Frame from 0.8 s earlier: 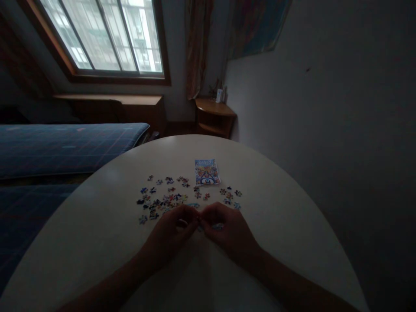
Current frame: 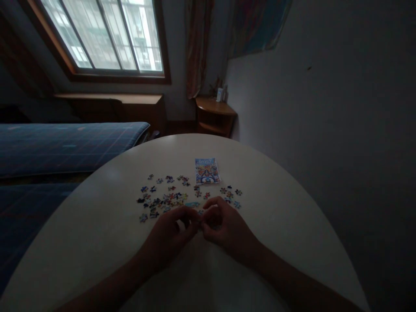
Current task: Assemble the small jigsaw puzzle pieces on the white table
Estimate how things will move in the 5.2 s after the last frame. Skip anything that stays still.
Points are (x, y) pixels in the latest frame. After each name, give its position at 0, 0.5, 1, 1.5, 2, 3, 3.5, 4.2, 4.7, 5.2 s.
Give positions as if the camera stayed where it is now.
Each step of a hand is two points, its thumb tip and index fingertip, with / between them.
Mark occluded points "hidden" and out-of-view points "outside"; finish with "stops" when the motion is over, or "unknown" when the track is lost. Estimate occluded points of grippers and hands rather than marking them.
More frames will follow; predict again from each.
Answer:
dark multicolored interlocking puzzle pieces: (200, 219) (198, 215) (197, 215) (197, 216) (197, 215) (202, 227) (201, 255) (204, 257) hidden hidden
left hand: (199, 222)/(200, 224) (199, 213)/(195, 214) (198, 216)/(196, 221) (200, 218)/(193, 228) (201, 216)/(194, 229) (190, 228)/(192, 223) (183, 241)/(188, 234) (193, 257)/(196, 256) (193, 257)/(201, 257) (194, 256)/(199, 262)
right hand: (201, 228)/(203, 210) (196, 221)/(201, 205) (200, 220)/(204, 204) (200, 218)/(204, 206) (201, 215)/(204, 207) (201, 224)/(204, 209) (203, 251)/(198, 244) (212, 256)/(208, 257) (207, 258)/(205, 255) (207, 259)/(207, 259)

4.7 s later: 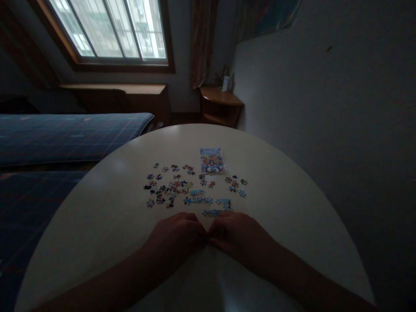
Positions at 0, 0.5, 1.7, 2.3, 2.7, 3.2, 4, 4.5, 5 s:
left hand: (198, 240)/(206, 241) (199, 239)/(204, 245) (199, 213)/(201, 195) (191, 203)/(191, 187) (187, 198)/(190, 189) (173, 184)/(176, 172) (156, 169)/(160, 166) (163, 170)/(165, 171) (166, 170)/(168, 170)
right hand: (212, 242)/(210, 240) (212, 243)/(212, 243) (220, 198)/(213, 192) (209, 183)/(203, 180) (213, 186)/(210, 184) (218, 178)/(215, 171) (224, 178)/(224, 169) (229, 175)/(228, 169) (228, 176)/(227, 169)

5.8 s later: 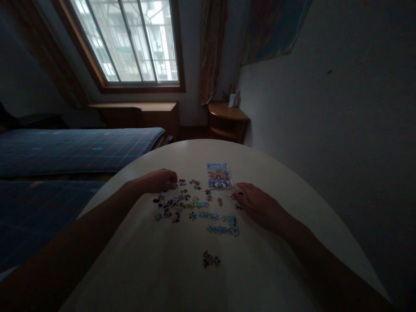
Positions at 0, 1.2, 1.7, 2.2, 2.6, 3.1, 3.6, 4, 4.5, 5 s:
blue patterned puzzle piece: (175, 185) (208, 209) (209, 216) (209, 218) (209, 219) (211, 218) (212, 218) (213, 219) (212, 221) (227, 223)
left hand: (174, 187)/(175, 185) (209, 211)/(206, 212) (213, 221)/(208, 228) (215, 223)/(212, 230) (211, 220)/(207, 231) (211, 222)/(207, 232) (211, 222)/(210, 228) (209, 223)/(211, 230) (208, 220)/(209, 229) (215, 239)/(222, 229)
right hand: (234, 193)/(235, 185) (213, 215)/(209, 211) (214, 215)/(207, 211) (214, 219)/(203, 211) (212, 220)/(207, 213) (210, 224)/(207, 211) (211, 226)/(211, 214) (211, 229)/(216, 218) (211, 230)/(215, 220) (232, 232)/(229, 220)

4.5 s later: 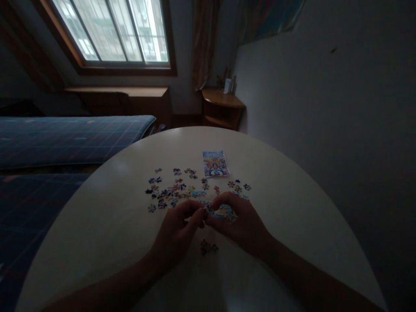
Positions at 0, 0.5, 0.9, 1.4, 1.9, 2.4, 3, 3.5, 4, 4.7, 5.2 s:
blue patterned puzzle piece: (209, 210) (225, 211) (228, 215) (230, 217) (230, 215) (229, 220) (228, 220) (230, 219) (227, 223) (226, 223) (229, 226)
left hand: (205, 209)/(206, 218) (212, 227)/(220, 216) (216, 243)/(225, 221) (215, 244)/(225, 221) (215, 245)/(224, 220) (215, 245)/(225, 221) (215, 244)/(224, 221) (215, 246)/(227, 226) (215, 245)/(227, 228) (213, 242)/(228, 227) (211, 238)/(221, 225)
right hand: (208, 218)/(213, 208) (229, 219)/(226, 208) (229, 224)/(227, 212) (228, 224)/(227, 215) (231, 223)/(228, 213) (227, 229)/(229, 219) (229, 228)/(228, 219) (233, 227)/(233, 212) (231, 231)/(231, 220) (228, 232)/(225, 222) (234, 235)/(232, 225)

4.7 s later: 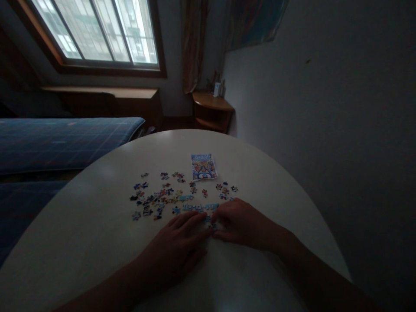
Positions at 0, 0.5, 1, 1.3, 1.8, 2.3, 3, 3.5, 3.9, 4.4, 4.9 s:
blue patterned puzzle piece: (213, 226) (216, 229) (224, 239) (238, 218) (232, 203) hidden hidden hidden hidden hidden hidden
yellow-green puzzle piece: (179, 192) (179, 192) (179, 192) (179, 192) (179, 192) (179, 192) (180, 192) (182, 190) (177, 186) (187, 210) (193, 213)
left hand: (200, 246)/(215, 230) (198, 242)/(208, 229) (187, 231)/(198, 228) (175, 214)/(184, 214) (163, 199)/(166, 197) (176, 225)/(188, 216) (181, 266)/(202, 233) (180, 220)/(189, 212) (168, 198)/(171, 189) (185, 212)/(190, 207) (187, 214)/(196, 208)
right hand: (215, 235)/(213, 225) (222, 237)/(219, 228) (229, 244)/(227, 238) (242, 223)/(241, 220) (234, 204)/(233, 205) (196, 192)/(193, 191) (182, 192)/(181, 190) (183, 191)/(184, 187) (179, 187)/(178, 183) (188, 212)/(190, 204) (189, 222)/(192, 209)

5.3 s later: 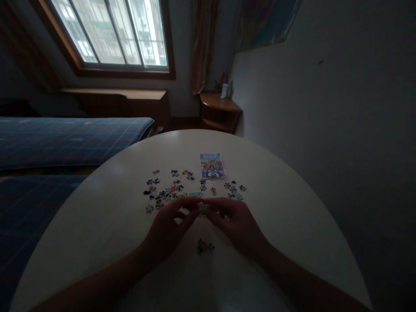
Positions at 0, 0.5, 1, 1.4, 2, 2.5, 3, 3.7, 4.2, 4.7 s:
yellow-green puzzle piece: (202, 207) (204, 210) (206, 212) (207, 213) (201, 211) (203, 213) (206, 215) (212, 219) (220, 223) (221, 225)
left hand: (197, 210)/(202, 205) (197, 213)/(199, 214) (204, 218)/(201, 222) (205, 219)/(201, 223) (198, 211)/(202, 208) (201, 212)/(198, 212) (201, 215)/(202, 215) (206, 221)/(208, 225) (204, 229)/(215, 222) (206, 244)/(217, 228)
right hand: (204, 211)/(199, 204) (209, 208)/(206, 208) (209, 207)/(208, 206) (209, 206)/(210, 202) (203, 215)/(200, 206) (201, 224)/(201, 210) (204, 222)/(205, 211) (214, 227)/(211, 216) (223, 232)/(220, 220) (224, 233)/(221, 221)

